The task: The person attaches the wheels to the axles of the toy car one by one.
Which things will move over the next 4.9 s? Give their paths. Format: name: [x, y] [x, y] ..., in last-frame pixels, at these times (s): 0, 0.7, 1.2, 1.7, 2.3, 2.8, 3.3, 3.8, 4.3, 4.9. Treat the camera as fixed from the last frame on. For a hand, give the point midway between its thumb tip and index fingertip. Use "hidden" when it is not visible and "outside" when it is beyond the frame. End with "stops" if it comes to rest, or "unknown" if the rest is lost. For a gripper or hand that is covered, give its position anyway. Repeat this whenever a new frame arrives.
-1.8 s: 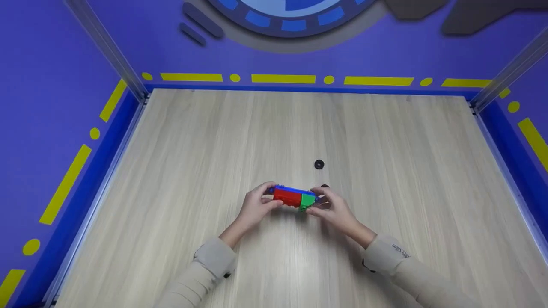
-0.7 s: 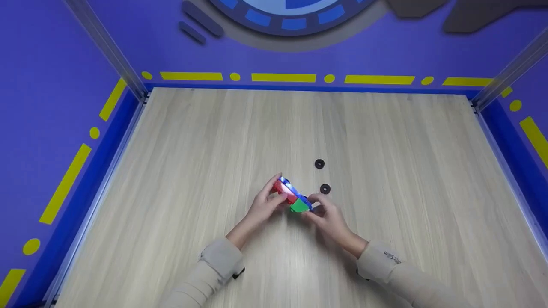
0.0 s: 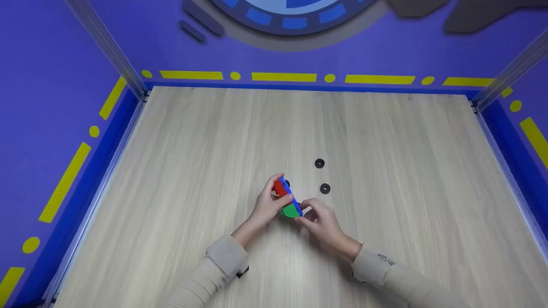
black toy wheel: [325, 188] [325, 188] [325, 188] [325, 188] [325, 188] [326, 188] [323, 190] [316, 193] [307, 198] [300, 204]
right hand: [300, 216] [313, 205] [322, 196] [325, 189] [326, 192] [326, 192] [324, 193] [317, 197] [308, 203] [301, 208]

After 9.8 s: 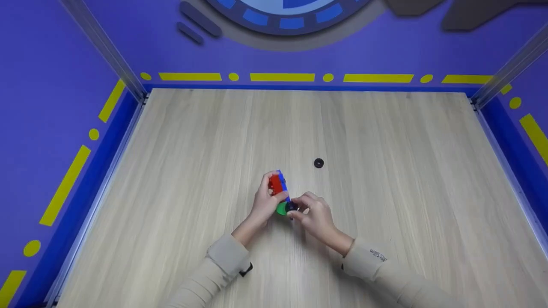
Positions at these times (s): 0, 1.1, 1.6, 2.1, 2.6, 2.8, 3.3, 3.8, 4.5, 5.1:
right hand: [291, 211] [290, 209] [289, 210] [290, 210] [290, 211] [292, 208] [303, 200] [312, 186] [321, 167] [322, 169]

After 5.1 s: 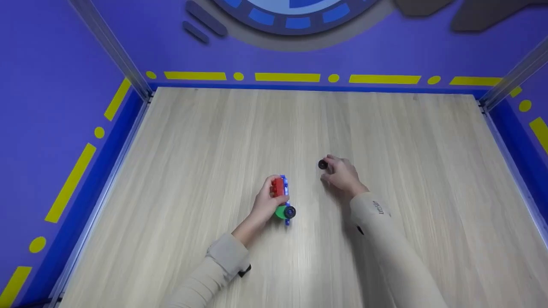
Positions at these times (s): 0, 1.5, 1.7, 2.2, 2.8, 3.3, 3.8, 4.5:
black toy wheel: [323, 164] [326, 174] [326, 174] [324, 179] [309, 188] [306, 190] [304, 190] [301, 191]
right hand: [326, 170] [327, 178] [327, 178] [324, 182] [310, 191] [307, 194] [305, 194] [302, 194]

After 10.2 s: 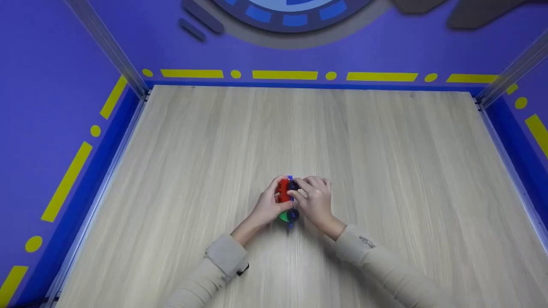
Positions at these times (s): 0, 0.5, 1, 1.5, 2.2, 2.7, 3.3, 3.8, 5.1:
black toy wheel: [292, 187] [293, 188] [295, 189] [296, 191] [297, 192] [297, 193] [299, 194] [302, 195] hidden
right hand: [293, 189] [293, 191] [295, 192] [296, 194] [297, 195] [297, 196] [298, 197] [302, 198] [303, 198]

